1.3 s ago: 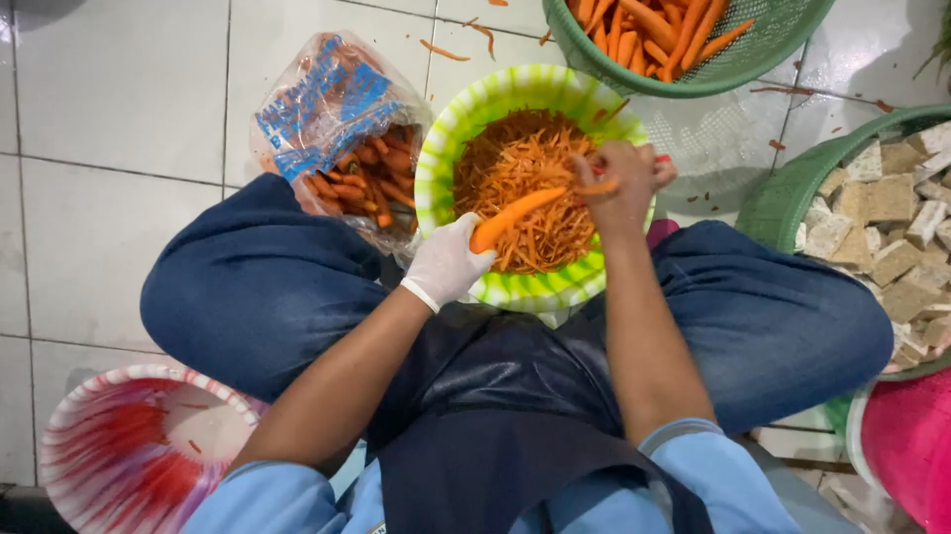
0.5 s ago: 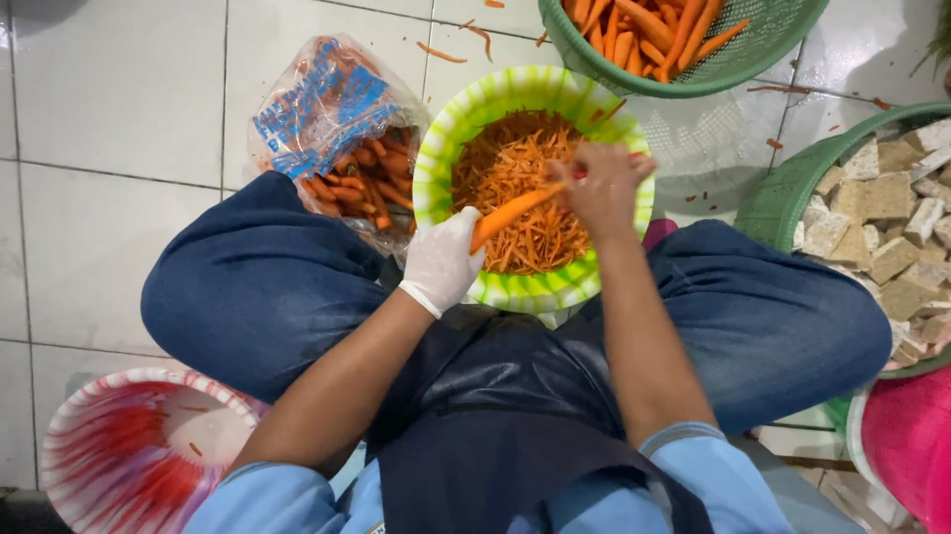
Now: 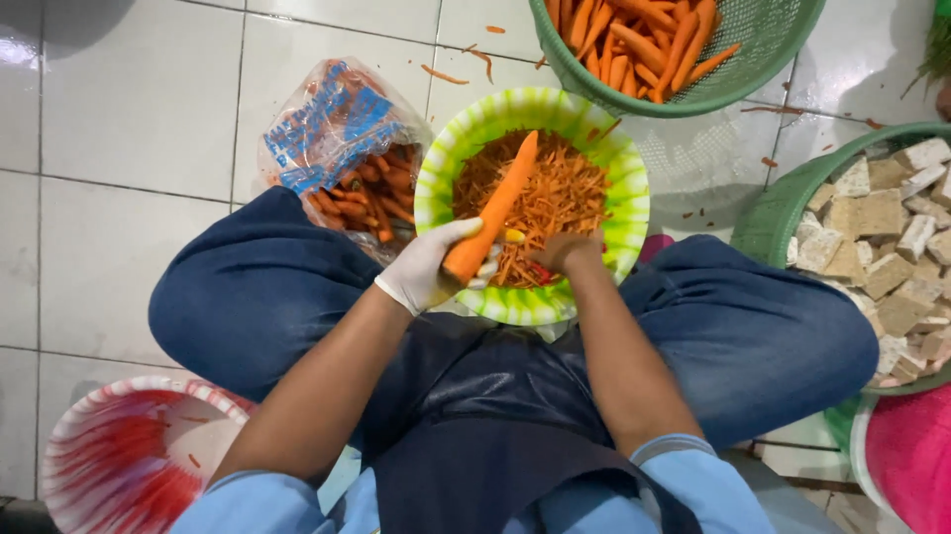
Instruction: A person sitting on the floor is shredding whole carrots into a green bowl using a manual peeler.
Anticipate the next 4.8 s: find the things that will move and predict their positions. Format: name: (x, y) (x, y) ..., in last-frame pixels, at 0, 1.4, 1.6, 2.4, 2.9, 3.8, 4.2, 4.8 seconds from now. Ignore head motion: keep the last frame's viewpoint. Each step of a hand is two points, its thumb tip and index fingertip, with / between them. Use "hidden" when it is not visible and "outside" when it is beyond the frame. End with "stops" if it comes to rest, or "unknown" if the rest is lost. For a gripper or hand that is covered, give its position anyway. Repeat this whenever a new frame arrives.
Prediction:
red hand peeler: (544, 270) (555, 236) (551, 233) (543, 224) (576, 209) (600, 181) (556, 186) (551, 207)
thick tapered carrot: (495, 211) (619, 8) stops
slender curved carrot: hidden hidden hidden hidden (518, 202) (514, 213) (502, 226) (507, 234)
left hand: (488, 219)/(496, 218) (476, 63)/(502, 73) (376, 175)/(412, 188) (363, 142)/(363, 142) (463, 225)/(479, 194) (486, 234)/(490, 231) (495, 233)/(498, 233) (510, 238)/(505, 230)
right hand: (527, 249)/(552, 249) (547, 213)/(564, 233) (549, 212)/(557, 223) (539, 200)/(540, 212) (579, 167)/(557, 171) (556, 163)/(586, 178) (508, 180)/(542, 190) (512, 201)/(541, 202)

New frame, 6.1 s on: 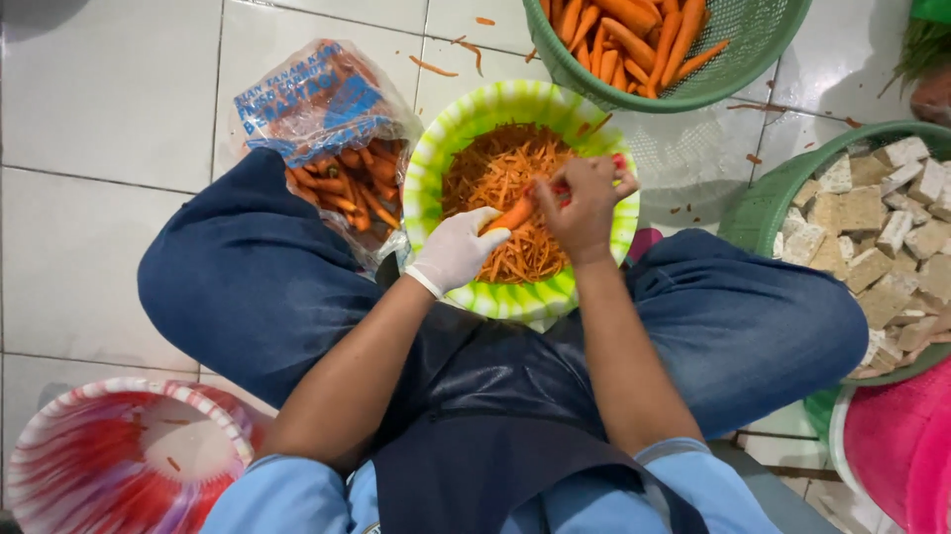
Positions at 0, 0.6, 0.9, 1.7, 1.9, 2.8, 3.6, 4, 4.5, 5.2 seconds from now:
red hand peeler: (580, 181) (604, 175) (563, 191) (591, 183) (555, 193) (611, 178) (582, 181) (560, 187) (563, 188) (593, 184)
left hand: (505, 235)/(503, 224) (500, 244)/(498, 223) (498, 247)/(487, 226) (502, 240)/(487, 228) (498, 244)/(483, 239) (495, 236)/(483, 220) (499, 237)/(494, 219) stops
right hand: (533, 174)/(555, 183) (564, 163)/(585, 173) (520, 185)/(544, 195) (566, 171)/(580, 179) (518, 189)/(536, 200) (565, 168)/(591, 184) (533, 171)/(557, 186) (523, 178)/(536, 190) (522, 174)/(540, 186) (555, 174)/(562, 177)

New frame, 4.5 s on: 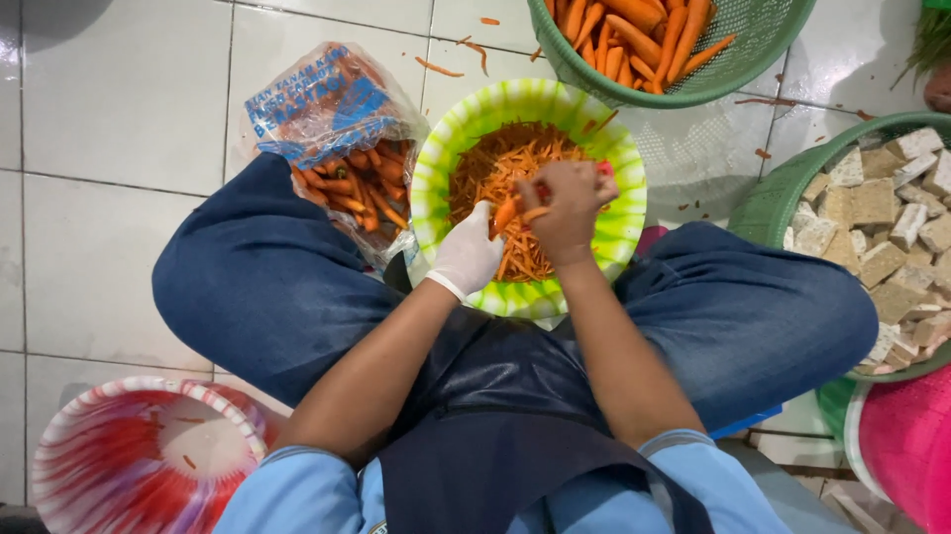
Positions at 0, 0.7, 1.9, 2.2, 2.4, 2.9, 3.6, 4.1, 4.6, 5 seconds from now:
red hand peeler: (562, 184) (591, 180) (556, 227) (553, 233) (551, 234) (575, 228) (564, 178) (577, 179) (636, 175) (561, 185)
slender curved carrot: (504, 214) (517, 205) (504, 177) (480, 196) (480, 200) (519, 219) (508, 216) (512, 207) (528, 203) (507, 213)
left hand: (499, 235)/(495, 217) (500, 235)/(496, 214) (504, 213)/(504, 184) (511, 218)/(497, 192) (506, 217)/(493, 193) (507, 239)/(502, 226) (510, 240)/(503, 219) (509, 230)/(505, 215) stops
right hand: (520, 171)/(538, 183) (553, 171)/(560, 174) (548, 208)/(544, 193) (533, 192)/(518, 206) (532, 203)/(524, 208) (561, 189)/(561, 194) (522, 175)/(535, 179) (534, 164)/(548, 176) (594, 152)/(612, 166) (516, 170)/(534, 186)

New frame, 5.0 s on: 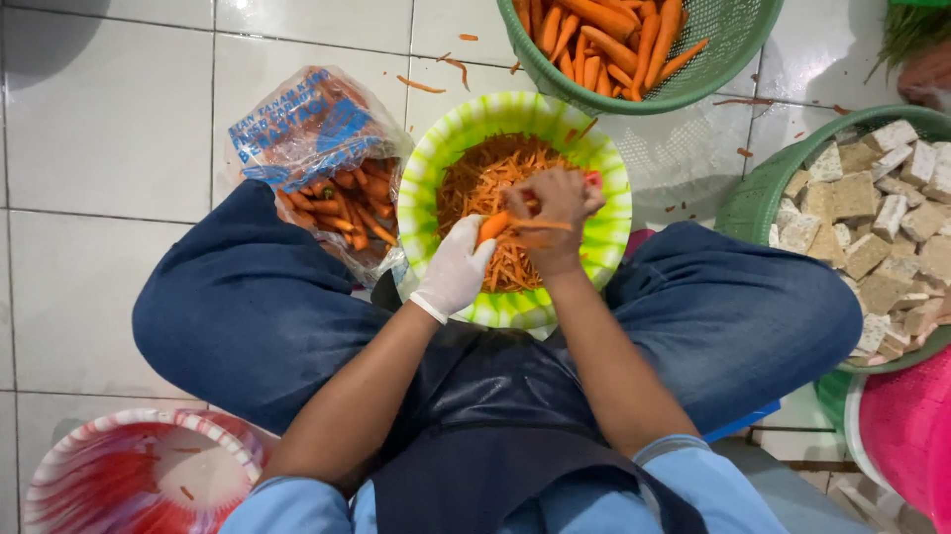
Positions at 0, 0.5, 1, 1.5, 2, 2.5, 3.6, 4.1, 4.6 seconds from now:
red hand peeler: (550, 194) (577, 266) (538, 199) (568, 186) (589, 189) (553, 205) (584, 176) (559, 188) (580, 274)
slender curved carrot: (498, 224) (504, 203) (493, 222) (507, 223) (506, 192) (497, 201) (503, 220) (502, 224) (504, 205)
right hand: (504, 182)/(523, 197) (557, 236)/(562, 238) (505, 191)/(524, 204) (526, 186)/(542, 194) (548, 183)/(567, 188) (553, 188)/(552, 198) (540, 176)/(555, 183) (511, 196)/(527, 195) (553, 276)/(563, 268)

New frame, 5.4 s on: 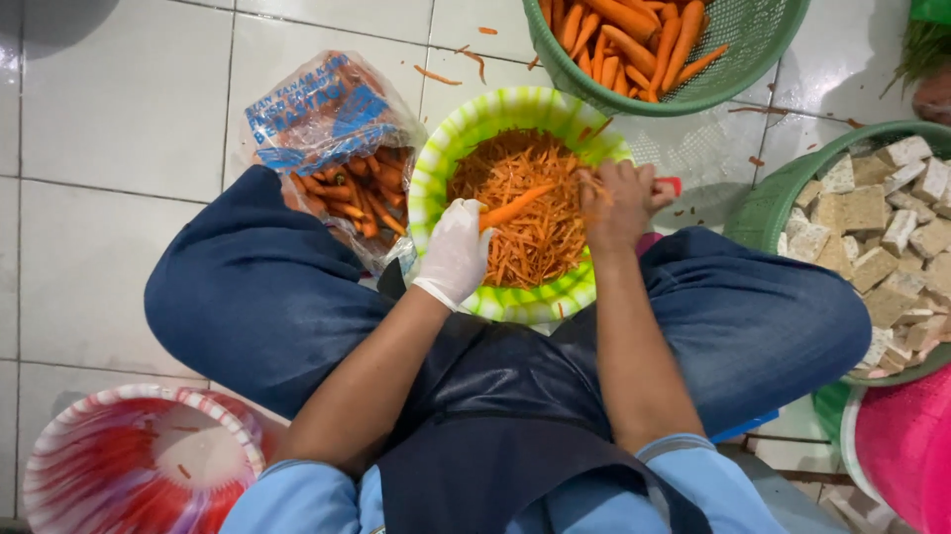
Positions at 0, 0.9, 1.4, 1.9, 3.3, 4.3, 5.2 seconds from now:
red hand peeler: (632, 185) (603, 187) (630, 212) (598, 182) (586, 188) (579, 245) (534, 272)
slender curved carrot: (513, 208) (512, 210) (505, 192) (510, 210) (520, 214) (501, 217) (619, 70)
left hand: (492, 232)/(483, 211) (490, 226)/(484, 209) (481, 212)/(479, 201) (490, 221)/(488, 208) (521, 238)/(508, 234) (501, 242)/(485, 240) (386, 183)/(386, 163)
right hand: (581, 167)/(594, 177) (549, 184)/(566, 188) (587, 188)/(605, 202) (540, 175)/(561, 178) (554, 169)/(566, 175) (551, 239)/(552, 244) (525, 252)/(544, 256)

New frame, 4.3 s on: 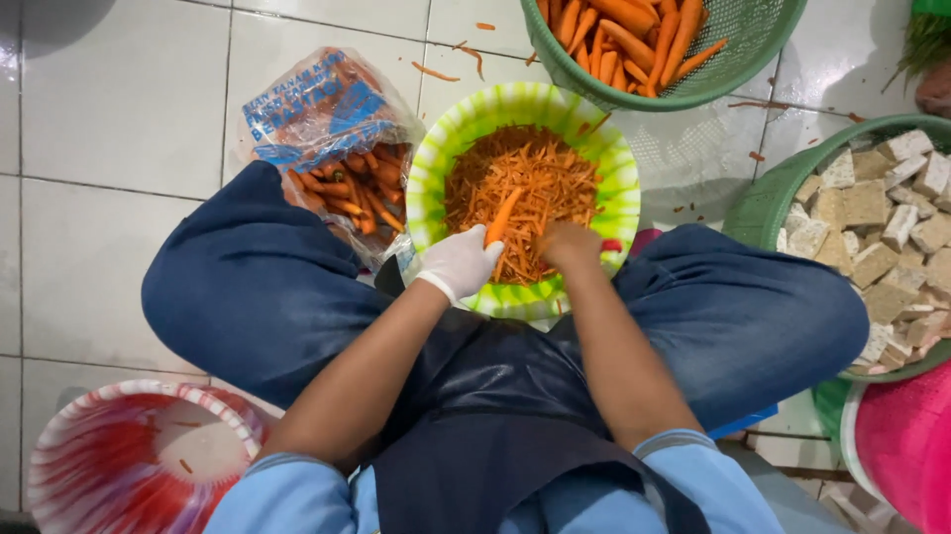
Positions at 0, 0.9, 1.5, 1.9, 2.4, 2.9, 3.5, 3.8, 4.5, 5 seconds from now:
red hand peeler: (580, 246) (534, 274) (527, 258) (526, 236) (585, 184) (548, 206) (602, 198) (596, 222) (637, 179) (613, 174)
slender curved carrot: (502, 218) (620, 72) stops
crooked carrot: hidden hidden hidden hidden (511, 217) (490, 235) (525, 226) (515, 214) (524, 226) (520, 225)
left hand: (502, 243)/(485, 241) (387, 183)/(388, 164) (391, 181)/(393, 175) (389, 155)/(370, 130) (485, 239)/(488, 214) (506, 240)/(501, 228) (501, 249)/(502, 230) (504, 247)/(497, 228) (513, 258)/(504, 231) (509, 260)/(500, 231)
right hand: (551, 240)/(553, 246) (526, 253)/(544, 258) (524, 239)/(527, 246) (533, 218)/(524, 216) (598, 159)/(591, 162) (501, 203)/(525, 207) (578, 186)/(592, 196) (578, 215)/(585, 222) (589, 162)/(609, 178) (562, 168)/(586, 183)

